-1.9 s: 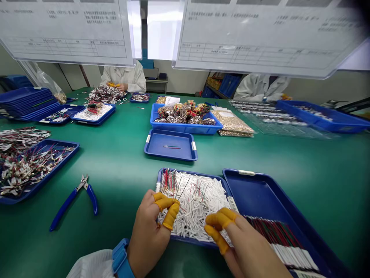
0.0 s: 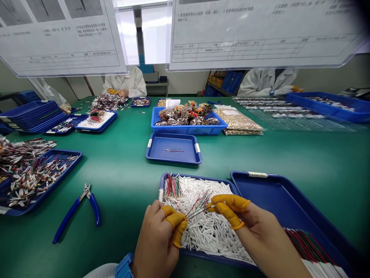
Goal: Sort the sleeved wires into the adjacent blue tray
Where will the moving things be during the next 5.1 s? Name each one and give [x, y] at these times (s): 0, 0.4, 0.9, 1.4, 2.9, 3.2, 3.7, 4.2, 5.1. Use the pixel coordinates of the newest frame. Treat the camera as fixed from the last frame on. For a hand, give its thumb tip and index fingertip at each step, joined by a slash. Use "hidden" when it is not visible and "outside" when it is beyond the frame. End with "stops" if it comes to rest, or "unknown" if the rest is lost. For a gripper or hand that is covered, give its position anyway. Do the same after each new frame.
bunch of thin coloured wires: [197, 212] [195, 210] [198, 215] [202, 220] [196, 215] [190, 221] [200, 223] [199, 230] [296, 252]
left hand: [178, 222]/[187, 220] [179, 223]/[188, 221] [183, 227]/[193, 228] [189, 235]/[195, 236] [193, 232]/[191, 243] [189, 232]/[189, 248] [190, 242]/[188, 261] [192, 240]/[191, 256] [185, 228]/[188, 219]
right hand: [217, 209]/[212, 202] [205, 218]/[205, 214] [217, 210]/[218, 209] [226, 204]/[213, 200] [198, 219]/[190, 206] [186, 230]/[188, 219] [195, 222]/[197, 219] [196, 222]/[195, 226] [299, 235]/[294, 243]

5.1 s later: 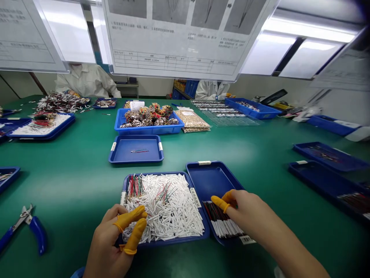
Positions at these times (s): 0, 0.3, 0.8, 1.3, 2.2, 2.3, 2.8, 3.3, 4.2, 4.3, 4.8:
bunch of thin coloured wires: hidden hidden [150, 202] [147, 205] [146, 204] [145, 203] [157, 206] [158, 207] [155, 216] [153, 214] [143, 198]
left hand: [141, 224]/[144, 214] [126, 219]/[132, 234] [127, 215]/[133, 226] [142, 220]/[146, 221] [140, 220]/[142, 218] [140, 219]/[142, 221] [142, 224]/[145, 229] [142, 230]/[145, 240] [144, 236]/[147, 253] [144, 231]/[147, 245] [132, 212]/[137, 215]
right hand: [225, 203]/[222, 210] [168, 214]/[160, 214] [162, 213]/[155, 215] [150, 207]/[148, 205] [143, 212]/[143, 211] [147, 208]/[147, 204] [170, 193]/[172, 189] [167, 191]/[169, 191] [157, 203]/[157, 206] [162, 195]/[164, 198] [164, 222]/[161, 228]

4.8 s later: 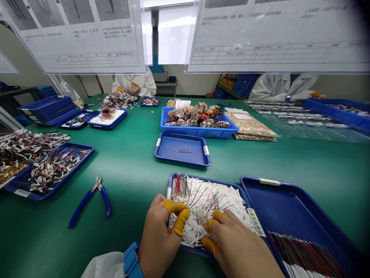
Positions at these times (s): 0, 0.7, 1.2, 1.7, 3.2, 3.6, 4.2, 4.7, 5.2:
bunch of thin coloured wires: [195, 200] [203, 210] [207, 211] [207, 213] [214, 220] [214, 219] [212, 217] [210, 216] [206, 217]
small bunch of white sleeves: hidden [221, 200] [235, 198] [226, 201] [225, 204] [222, 205] hidden hidden hidden
left hand: [184, 210]/[188, 215] [192, 219]/[196, 223] [192, 219]/[197, 225] [193, 223]/[198, 227] [200, 231]/[205, 237] [200, 232]/[206, 237] [200, 228]/[203, 233] [205, 231]/[208, 235] [203, 228]/[203, 231]
right hand: [211, 233]/[208, 238] [219, 206]/[217, 197] [227, 204]/[228, 193] [224, 203]/[220, 196] [228, 206]/[217, 199] [218, 213]/[212, 204] [216, 212]/[211, 189] [204, 216]/[206, 197] [203, 222]/[199, 209]

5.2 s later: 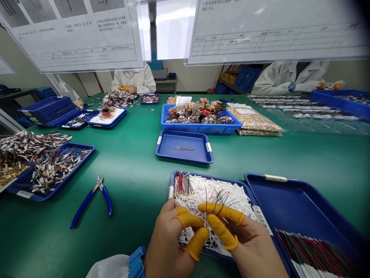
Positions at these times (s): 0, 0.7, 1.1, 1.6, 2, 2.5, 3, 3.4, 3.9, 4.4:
bunch of thin coloured wires: [209, 216] [211, 224] [252, 234] [323, 267] hidden hidden hidden hidden hidden hidden
bunch of thin coloured wires: hidden hidden hidden hidden hidden hidden hidden [216, 203] [209, 210] [216, 212]
left hand: [207, 227]/[207, 231] [207, 238]/[206, 237] [216, 251]/[216, 246] [201, 228]/[204, 220] [199, 225]/[201, 225] [203, 224]/[204, 224] [199, 224]/[200, 227] [199, 225]/[199, 228] [204, 229]/[206, 227] [206, 232]/[209, 241]
right hand: [206, 222]/[202, 208] [208, 221]/[208, 224] [231, 219]/[231, 228] [333, 259]/[317, 258] [327, 267]/[292, 240] outside/[304, 245] [245, 207]/[239, 207] [218, 211]/[218, 216] [208, 221]/[202, 216] [231, 204]/[228, 197]

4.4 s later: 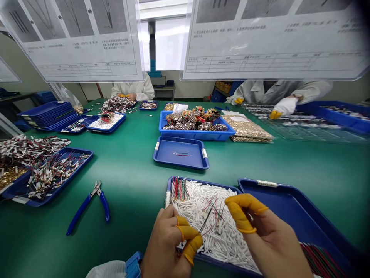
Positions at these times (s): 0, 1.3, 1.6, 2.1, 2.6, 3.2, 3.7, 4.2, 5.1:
bunch of thin coloured wires: [210, 216] [206, 226] [196, 205] [198, 206] [204, 213] [205, 213] [204, 213] [205, 214] [208, 216]
small bunch of white sleeves: hidden hidden hidden [203, 221] [224, 202] [228, 204] [229, 204] [234, 203] [231, 206]
left hand: [201, 236]/[204, 245] [201, 236]/[200, 253] [188, 219]/[191, 229] [188, 219]/[192, 221] [194, 223]/[197, 225] [195, 225]/[198, 228] [195, 225]/[198, 227] [195, 225]/[199, 228] [197, 228]/[201, 233]
right hand: [224, 209]/[221, 202] [213, 215]/[209, 214] [226, 227]/[218, 222] [217, 225]/[207, 226] [217, 206]/[215, 197] [224, 206]/[218, 200] [223, 209]/[219, 199] [228, 206]/[222, 199] [228, 207]/[222, 201]

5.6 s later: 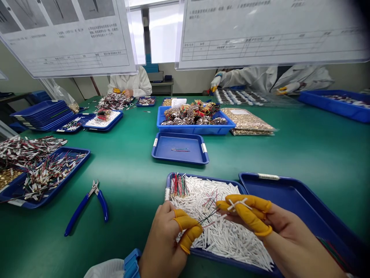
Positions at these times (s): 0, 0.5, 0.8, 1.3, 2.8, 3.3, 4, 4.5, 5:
bunch of thin coloured wires: [210, 217] [213, 221] [217, 219] [217, 220] [196, 215] [208, 222] [304, 240] [312, 259] hidden
small bunch of white sleeves: [238, 204] [227, 212] [239, 204] [237, 208] hidden hidden hidden hidden hidden
left hand: [199, 227]/[203, 234] [201, 231]/[205, 236] [202, 233]/[205, 238] [203, 232]/[204, 235] [202, 233]/[192, 252] [204, 242]/[200, 258] outside/[211, 233] [200, 232]/[202, 221] [200, 229]/[204, 233]
right hand: [233, 206]/[227, 201] [227, 211]/[216, 203] [239, 212]/[226, 196] [231, 217]/[221, 206] [197, 226]/[195, 219] [204, 228]/[205, 218] [266, 225]/[260, 224] [309, 244]/[312, 251] [221, 200]/[222, 205]

